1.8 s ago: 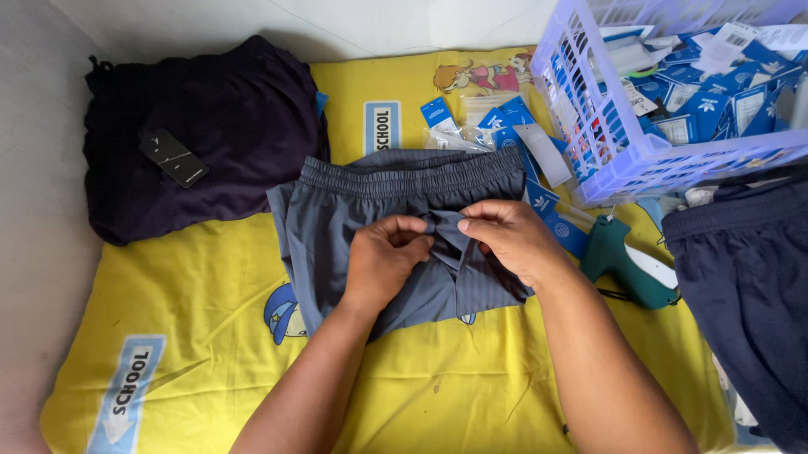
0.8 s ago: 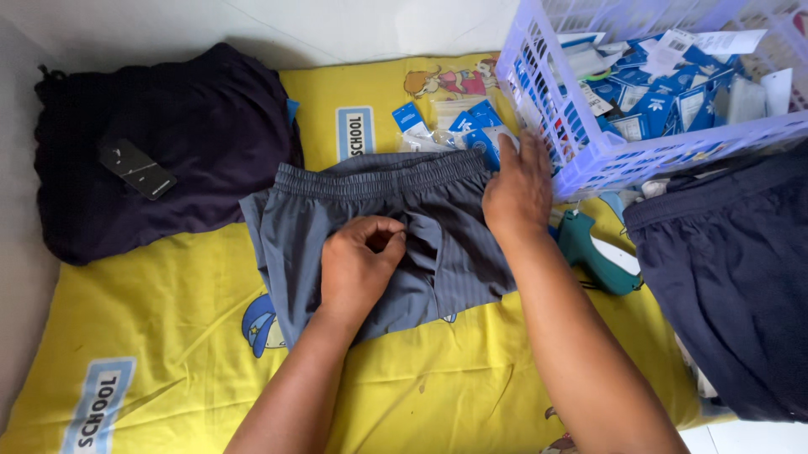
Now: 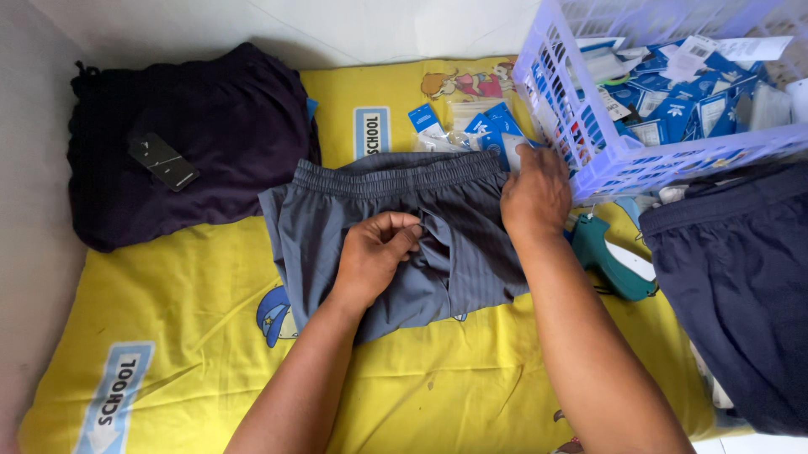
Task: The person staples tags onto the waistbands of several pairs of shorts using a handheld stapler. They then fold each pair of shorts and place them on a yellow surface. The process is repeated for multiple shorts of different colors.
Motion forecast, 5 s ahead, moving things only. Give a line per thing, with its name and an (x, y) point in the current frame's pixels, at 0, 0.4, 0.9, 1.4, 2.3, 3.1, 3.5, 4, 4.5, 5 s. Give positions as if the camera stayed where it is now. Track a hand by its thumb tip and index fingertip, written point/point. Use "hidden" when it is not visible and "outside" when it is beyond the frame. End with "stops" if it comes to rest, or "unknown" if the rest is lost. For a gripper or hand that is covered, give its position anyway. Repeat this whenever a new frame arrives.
white hang tag: (515, 151) (520, 147) (445, 245) (443, 247) (449, 247) (448, 245) (434, 233) stops
green tagging gun: (610, 260) (610, 260) (610, 260) (610, 260) (554, 251) (499, 255) (460, 262) (464, 261) (462, 261) (455, 263)
right hand: (512, 176)/(520, 146) (528, 161)/(534, 141) (447, 231)/(439, 228) (433, 234)/(428, 218) (593, 274)/(560, 228) (501, 262)/(491, 218) (487, 267)/(460, 235) (485, 270)/(461, 237) (481, 273)/(461, 238) (477, 255)/(458, 236)

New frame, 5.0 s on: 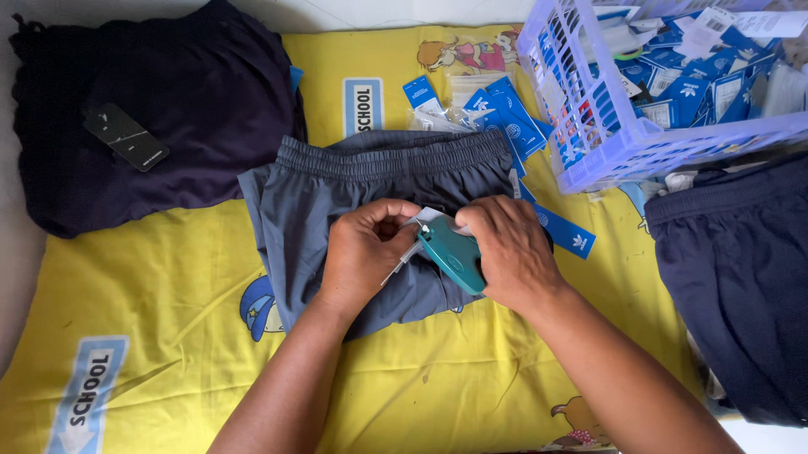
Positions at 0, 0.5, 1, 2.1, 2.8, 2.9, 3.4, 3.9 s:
green tagging gun: (453, 253) (453, 256) (459, 254) (480, 256) stops
left hand: (416, 229)/(420, 210) (418, 232)/(425, 215) (412, 217)/(415, 205) (426, 231)/(428, 218) (435, 240)/(435, 230) (439, 240)/(438, 229) (446, 245)/(445, 234) (438, 240)/(435, 223)
right hand: (476, 244)/(457, 224) (473, 245)/(460, 225) (458, 245)/(461, 223) (458, 243)/(459, 234) (452, 243)/(452, 241) (453, 244)/(453, 242) (455, 249)/(453, 243) (450, 248)/(453, 233)

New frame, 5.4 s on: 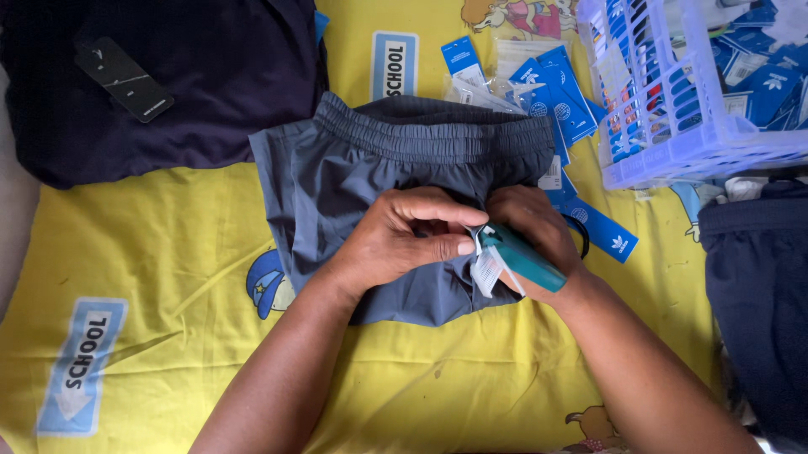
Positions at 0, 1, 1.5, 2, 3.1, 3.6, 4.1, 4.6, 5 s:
grey shorts: (401, 206) (403, 208) (409, 207) (409, 212) (392, 209) (319, 178) (96, 3) (151, 41) (172, 57)
white hang tag: hidden hidden (471, 216) (238, 60) stops
green tagging gun: (523, 257) (522, 248) (601, 237) (619, 236) (641, 239) stops
left hand: (476, 253)/(481, 217) (467, 276)/(471, 189) (446, 231)/(466, 206) (321, 180)/(260, 159) (291, 194)/(291, 133) (201, 177)/(210, 119) outside outside (148, 36)/outside
right hand: (494, 242)/(479, 230) (486, 238)/(493, 227) (572, 253)/(573, 234) (630, 275)/(657, 221) (485, 183)/(506, 147) (452, 160)/(441, 122) outside outside (178, 44)/outside

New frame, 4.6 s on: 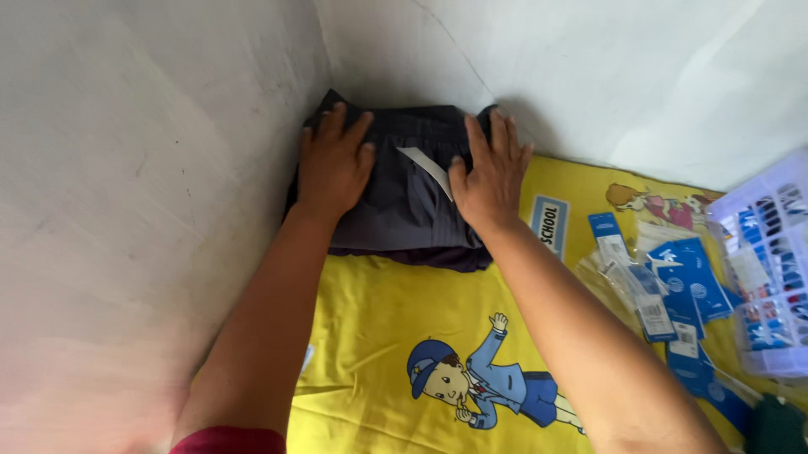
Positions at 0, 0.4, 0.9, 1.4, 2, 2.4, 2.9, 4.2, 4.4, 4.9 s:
grey shorts: (404, 177) (402, 191) (403, 195) (404, 195) (401, 194) (396, 181) (384, 171) stops
left hand: (368, 144)/(369, 115) (398, 172)/(388, 132) (396, 178)/(389, 131) (389, 134)/(378, 112) (392, 148)/(380, 114) (401, 187)/(376, 155) (438, 250)/(434, 216) outside/(581, 359) outside/(628, 391) outside/(762, 452)
right hand: (456, 159)/(471, 116) (416, 180)/(435, 140) (417, 180)/(439, 137) (421, 151)/(440, 123) (423, 169)/(445, 136) (405, 226)/(422, 173) (481, 275)/(498, 238) (574, 389)/(584, 332) (610, 418)/(627, 362) outside/(777, 440)

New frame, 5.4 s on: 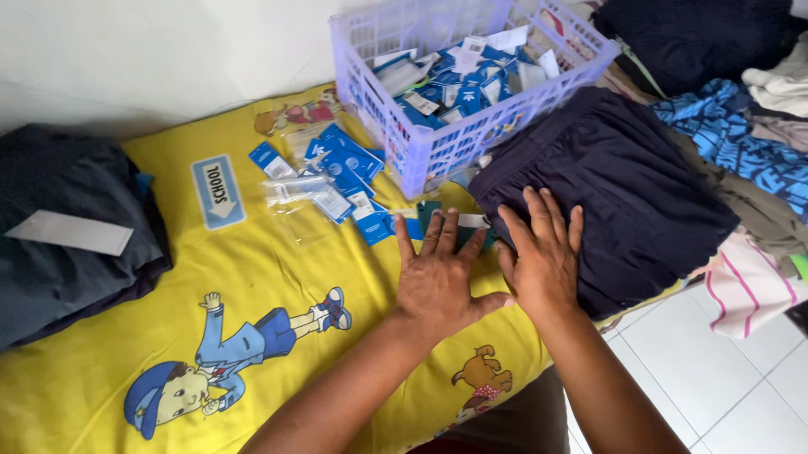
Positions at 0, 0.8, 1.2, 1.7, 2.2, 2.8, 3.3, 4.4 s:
dark purple shorts: (606, 195) (614, 198) (616, 198) (600, 197) (581, 202) (570, 191) (566, 197) (567, 198)
left hand: (510, 301)/(484, 233) (526, 226)/(520, 214) (542, 176)/(536, 188) (560, 186)/(541, 173) (565, 202)/(539, 185) (523, 189)/(482, 156) (513, 231)/(538, 188) (535, 260)/(466, 199)
right hand: (499, 241)/(504, 207) (584, 175)/(579, 156) (585, 171)/(580, 154) (596, 184)/(616, 146) (649, 155)/(676, 146) (671, 131)/(690, 123) (649, 152)/(643, 108) (662, 147)/(640, 127)

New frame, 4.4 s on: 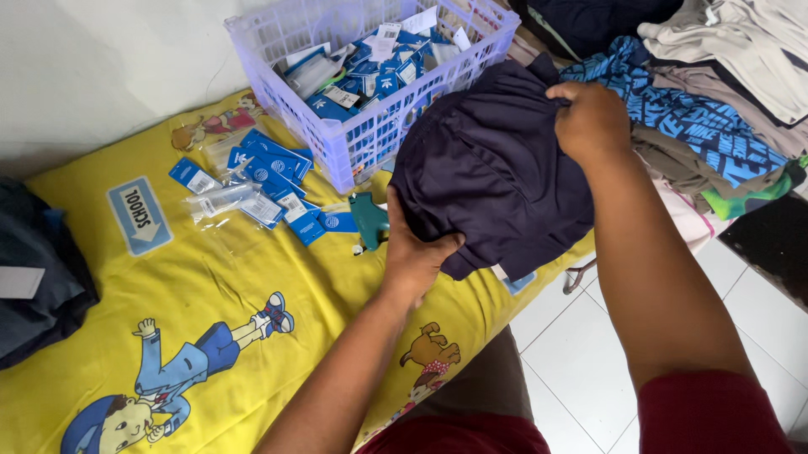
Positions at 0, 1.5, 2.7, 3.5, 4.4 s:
dark purple shorts: (492, 170) (493, 170) (449, 187) (297, 252) (237, 270)
left hand: (462, 235)/(392, 187) (459, 218)/(413, 143) (385, 247)/(351, 159) (245, 311)/(196, 244) (173, 313)/(131, 252)
right hand: (568, 109)/(547, 93) (529, 119)/(537, 93) (510, 111)/(515, 78) (337, 173)/(334, 152) (307, 282)/(242, 244)

